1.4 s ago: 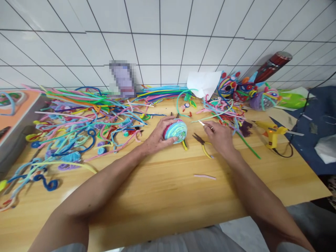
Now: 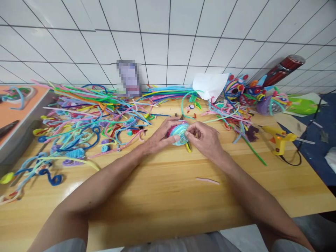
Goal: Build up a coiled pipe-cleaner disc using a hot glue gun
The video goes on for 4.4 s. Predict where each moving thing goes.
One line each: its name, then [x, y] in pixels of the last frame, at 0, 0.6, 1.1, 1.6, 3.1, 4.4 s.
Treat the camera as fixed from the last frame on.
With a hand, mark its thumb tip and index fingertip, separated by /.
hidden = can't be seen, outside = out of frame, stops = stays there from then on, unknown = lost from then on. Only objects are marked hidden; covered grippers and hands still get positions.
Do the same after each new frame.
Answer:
left hand: [180, 140]/[185, 124] [183, 135]/[184, 124] [184, 134]/[183, 125] [183, 134]/[185, 125] [174, 121]/[172, 115] [175, 125]/[174, 125]
right hand: [187, 132]/[188, 134] [187, 133]/[188, 134] [186, 133]/[188, 134] [186, 133]/[188, 134] [174, 143]/[186, 120] [175, 142]/[175, 124]

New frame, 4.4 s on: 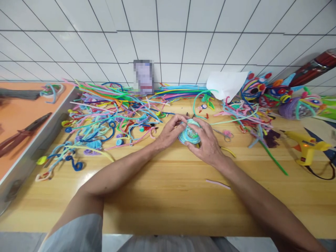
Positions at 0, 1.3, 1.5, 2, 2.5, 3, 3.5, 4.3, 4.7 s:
coiled blue-green pipe-cleaner dome: [189, 132] [190, 132] [190, 132] [191, 133] [191, 132] [190, 131] [189, 131] [201, 122] [192, 129]
left hand: [187, 124]/[185, 124] [188, 127]/[184, 126] [188, 127]/[184, 126] [185, 128]/[185, 126] [187, 127]/[185, 126] [181, 126]/[186, 119] [174, 114]/[174, 121] [180, 123]/[177, 123] [179, 141]/[178, 136]
right hand: [186, 142]/[187, 123] [187, 141]/[187, 123] [187, 141]/[187, 123] [186, 141]/[187, 123] [186, 141]/[188, 123] [186, 146]/[199, 118] [187, 144]/[197, 120] [194, 132]/[211, 111] [187, 138]/[202, 115]

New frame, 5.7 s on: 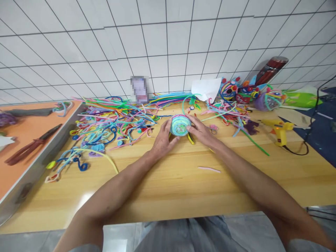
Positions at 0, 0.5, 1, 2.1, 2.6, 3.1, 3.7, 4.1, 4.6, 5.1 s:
pale green pipe cleaner: [217, 116] [217, 116] [217, 116] [217, 116] [217, 116] [217, 116] [213, 110] [209, 115] [204, 140] [232, 133]
left hand: [179, 137]/[172, 118] [181, 137]/[172, 117] [182, 136]/[173, 118] [180, 138]/[170, 120] [192, 160]/[198, 137] [187, 155]/[186, 162] [163, 126]/[164, 138] [172, 132]/[173, 124] [184, 138]/[187, 141] [198, 151]/[196, 157]
right hand: [186, 127]/[183, 114] [186, 130]/[183, 115] [184, 128]/[182, 117] [191, 124]/[190, 118] [177, 153]/[174, 149] [184, 183]/[184, 184] [214, 108]/[212, 111] [216, 113]/[210, 115] [203, 135]/[200, 138] [221, 138]/[209, 137]

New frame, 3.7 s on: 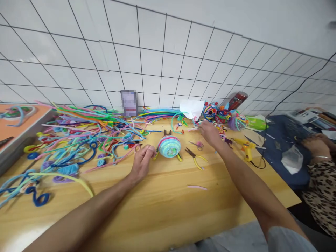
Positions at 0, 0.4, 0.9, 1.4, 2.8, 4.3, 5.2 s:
pale green pipe cleaner: [197, 128] [198, 137] [195, 162] [217, 156] [203, 156] [197, 160] [200, 158]
left hand: [154, 145]/[154, 157] [165, 154]/[166, 145] [177, 161]/[178, 162] [190, 174]/[187, 178] [177, 177]/[176, 189] [177, 175]/[176, 185] [175, 178]/[176, 186]
right hand: [198, 127]/[197, 129] [203, 136]/[198, 136] [195, 159]/[191, 160] [211, 163]/[198, 158] [231, 134]/[220, 142] [222, 142]/[235, 132] [181, 170]/[178, 173]

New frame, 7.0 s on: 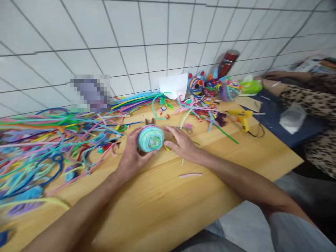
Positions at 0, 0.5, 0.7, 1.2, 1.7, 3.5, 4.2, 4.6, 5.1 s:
yellow hot glue gun: [244, 116] [244, 116] [240, 113] [232, 105] [181, 118] hidden [180, 131] stops
left hand: [157, 149]/[144, 128] [158, 149]/[144, 128] [159, 151]/[144, 127] [159, 152]/[145, 128] [162, 155]/[147, 127] stops

